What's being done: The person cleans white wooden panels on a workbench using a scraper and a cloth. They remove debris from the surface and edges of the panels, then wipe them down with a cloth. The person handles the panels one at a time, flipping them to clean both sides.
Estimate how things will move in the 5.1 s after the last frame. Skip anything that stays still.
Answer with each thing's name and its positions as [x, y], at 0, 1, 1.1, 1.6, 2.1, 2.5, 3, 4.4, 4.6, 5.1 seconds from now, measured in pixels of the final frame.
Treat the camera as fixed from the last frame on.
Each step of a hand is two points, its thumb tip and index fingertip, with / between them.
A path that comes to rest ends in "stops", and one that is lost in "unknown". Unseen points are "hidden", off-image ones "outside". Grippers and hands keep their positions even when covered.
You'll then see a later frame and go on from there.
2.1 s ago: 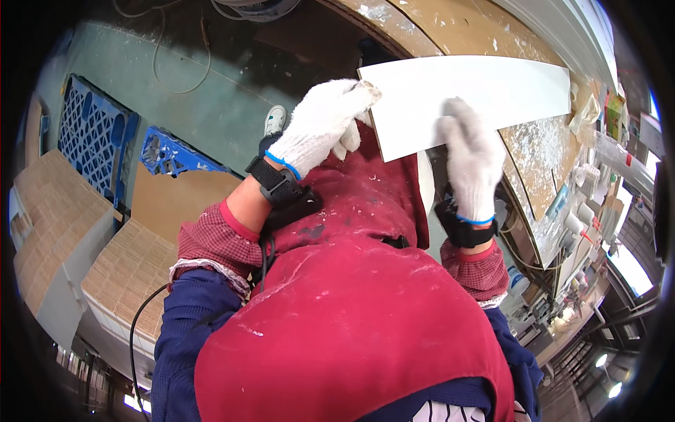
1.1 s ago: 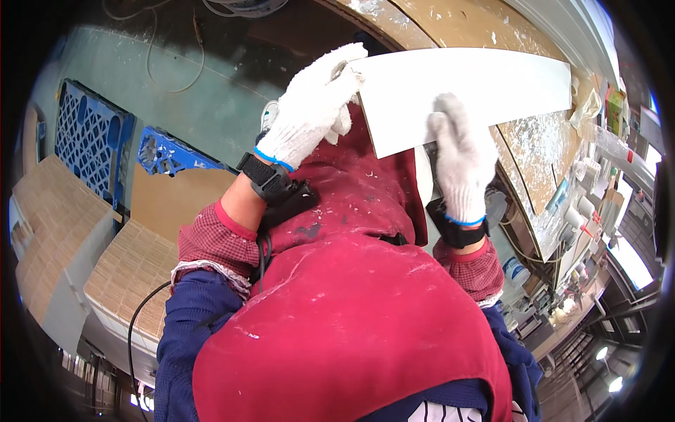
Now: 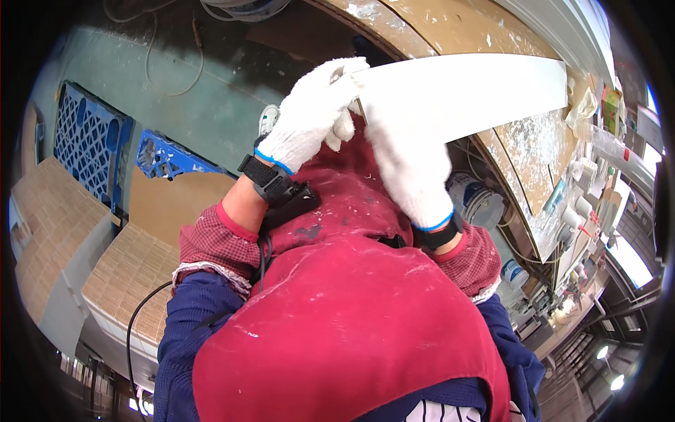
small dark metal blade: [336, 75] [343, 71] [343, 72] [344, 73] [341, 73] [342, 72] [341, 72] [342, 96] [344, 97] [351, 112]
left hand: [360, 79]/[364, 75] [363, 81]/[360, 100] [361, 81]/[358, 102] [363, 78]/[362, 99] [363, 81]/[359, 102] [359, 83]/[358, 101] [359, 78]/[359, 99] [371, 111]/[357, 125] [377, 110]/[363, 125] [382, 127]/[369, 136]
right hand: [382, 134]/[374, 114] [434, 114]/[413, 96] [428, 126]/[410, 111] [409, 150]/[386, 136] [412, 131]/[391, 117] [408, 166]/[389, 152] [376, 144]/[365, 130] [412, 147]/[405, 131] [399, 173]/[391, 150] [483, 55]/[484, 46]

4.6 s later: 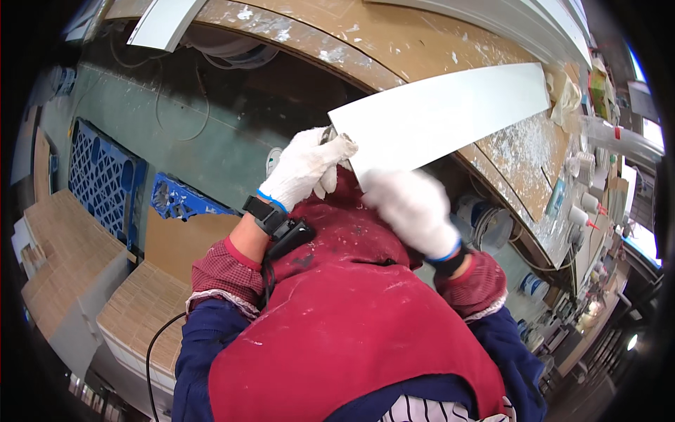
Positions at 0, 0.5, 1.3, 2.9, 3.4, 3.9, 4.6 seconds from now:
white wooden panel: [445, 114] [442, 117] [452, 100] [406, 105] [400, 106] [400, 107] [422, 97]
flat metal scraper blade: hidden hidden hidden [516, 79] hidden hidden [544, 108]
small dark metal blade: [327, 134] [334, 147] [320, 143] [224, 147] [219, 144] [217, 146] hidden
left hand: [356, 142]/[347, 157] [362, 157]/[353, 167] [350, 154]/[339, 159] [240, 147]/[242, 156] [236, 143]/[237, 151] [231, 145]/[233, 150] [279, 142]/[278, 143]
right hand: [384, 198]/[372, 177] [454, 74]/[455, 64] [430, 122]/[431, 104] [494, 94]/[492, 87] [505, 73]/[505, 62] [514, 113]/[512, 105] [524, 120]/[523, 113]

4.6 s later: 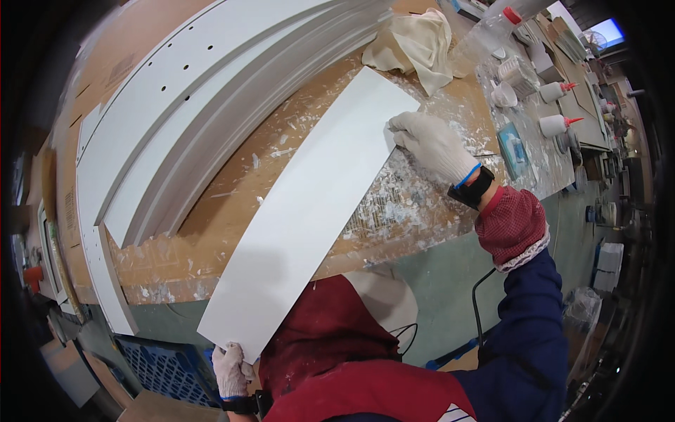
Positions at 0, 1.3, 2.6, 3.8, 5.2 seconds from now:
white wooden panel: [308, 200] [297, 216] [289, 213] [265, 263] [305, 207]
clear plastic bottle with red cap: [482, 40] [482, 40] [453, 149] [288, 293] [502, 80]
flat metal scraper blade: [390, 129] [450, 118] [450, 118] hidden hidden
left hand: [234, 342]/[238, 337] [207, 351]/[215, 353] [210, 350]/[217, 351] [210, 335]/[240, 345] [246, 355]/[247, 346]
right hand: [401, 136]/[397, 126] [456, 89]/[466, 88] [452, 159]/[457, 121] [319, 271]/[269, 262] [406, 60]/[416, 26]

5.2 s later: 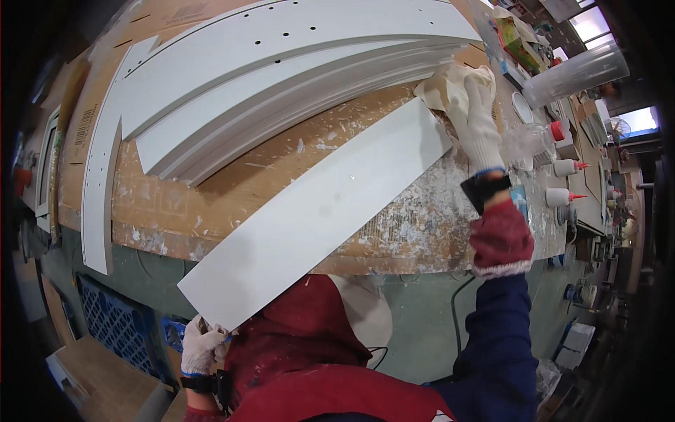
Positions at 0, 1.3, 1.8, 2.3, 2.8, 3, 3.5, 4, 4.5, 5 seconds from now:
white wooden panel: [322, 206] [320, 215] [295, 231] [281, 243] [261, 252] [257, 257] [254, 261] [256, 262] [255, 264] [264, 270]
cream cloth: [454, 90] [447, 115] [353, 172] [351, 130] [236, 187] [276, 175] [286, 184] [279, 171] [306, 144] [243, 215]
left hand: [221, 331]/[223, 323] [215, 334]/[218, 326] [227, 327]/[229, 320] [238, 321]/[239, 317] [236, 321]/[234, 321] [241, 320]/[239, 316] [244, 321]/[242, 316] [246, 321]/[241, 317] [229, 314]/[236, 316] [200, 283]/[220, 290]
right hand: [452, 104]/[470, 78] [428, 152]/[427, 138] [287, 248]/[272, 239] [341, 187]/[335, 175] [246, 252]/[244, 239] [273, 249]/[277, 244] [278, 259]/[283, 253] [258, 251]/[272, 245] [310, 195]/[314, 187] [239, 295]/[228, 295]

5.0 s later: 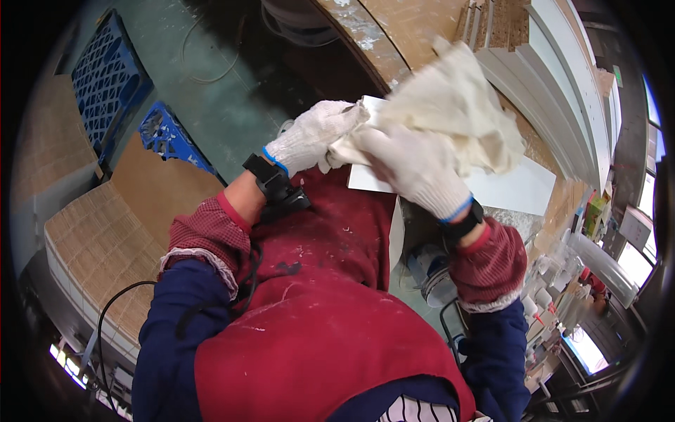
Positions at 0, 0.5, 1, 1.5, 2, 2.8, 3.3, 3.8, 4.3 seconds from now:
white wooden panel: [462, 171] [452, 163] [449, 161] [450, 165] [457, 171] [465, 183] [468, 189] [466, 194] [480, 183]
cream cloth: [448, 111] [473, 114] [478, 112] [480, 109] [457, 115] [442, 135] [440, 139] [489, 160] [451, 126]
left hand: [372, 110]/[361, 132] [387, 114]/[371, 146] [385, 119]/[371, 146] [382, 123]/[370, 153] [378, 136]/[367, 163] [389, 124]/[377, 140] [377, 122]/[366, 139] [387, 141]/[378, 155] [374, 137]/[370, 150]
right hand: [379, 155]/[370, 145] [448, 173]/[439, 164] [462, 172]/[449, 163] [470, 165]/[461, 159] [414, 170]/[417, 171] [356, 178]/[361, 171] [339, 180]/[344, 181] [476, 185]/[483, 182] [456, 175]/[455, 180]

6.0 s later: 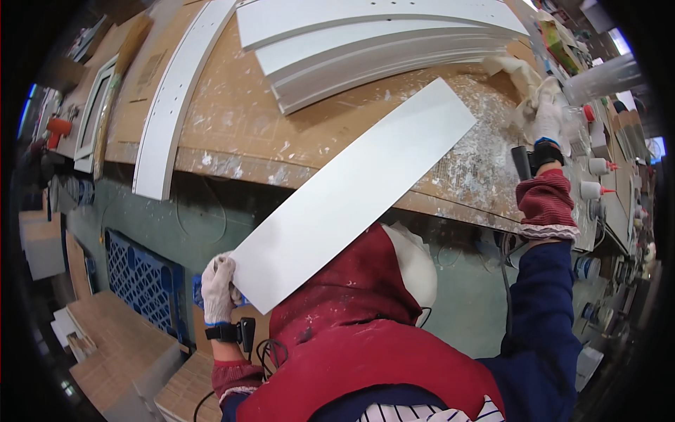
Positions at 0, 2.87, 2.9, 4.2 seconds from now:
white wooden panel: [353, 185] [362, 198] stops
cream cloth: [524, 84] [513, 94] [513, 94] [432, 109]
left hand: [226, 257]/[236, 258] [238, 276]/[243, 269] [242, 276]/[246, 271] [245, 282]/[247, 284]
right hand: [544, 87]/[537, 85] [403, 207]/[391, 199] [402, 208]/[390, 204] [411, 167]/[412, 152]

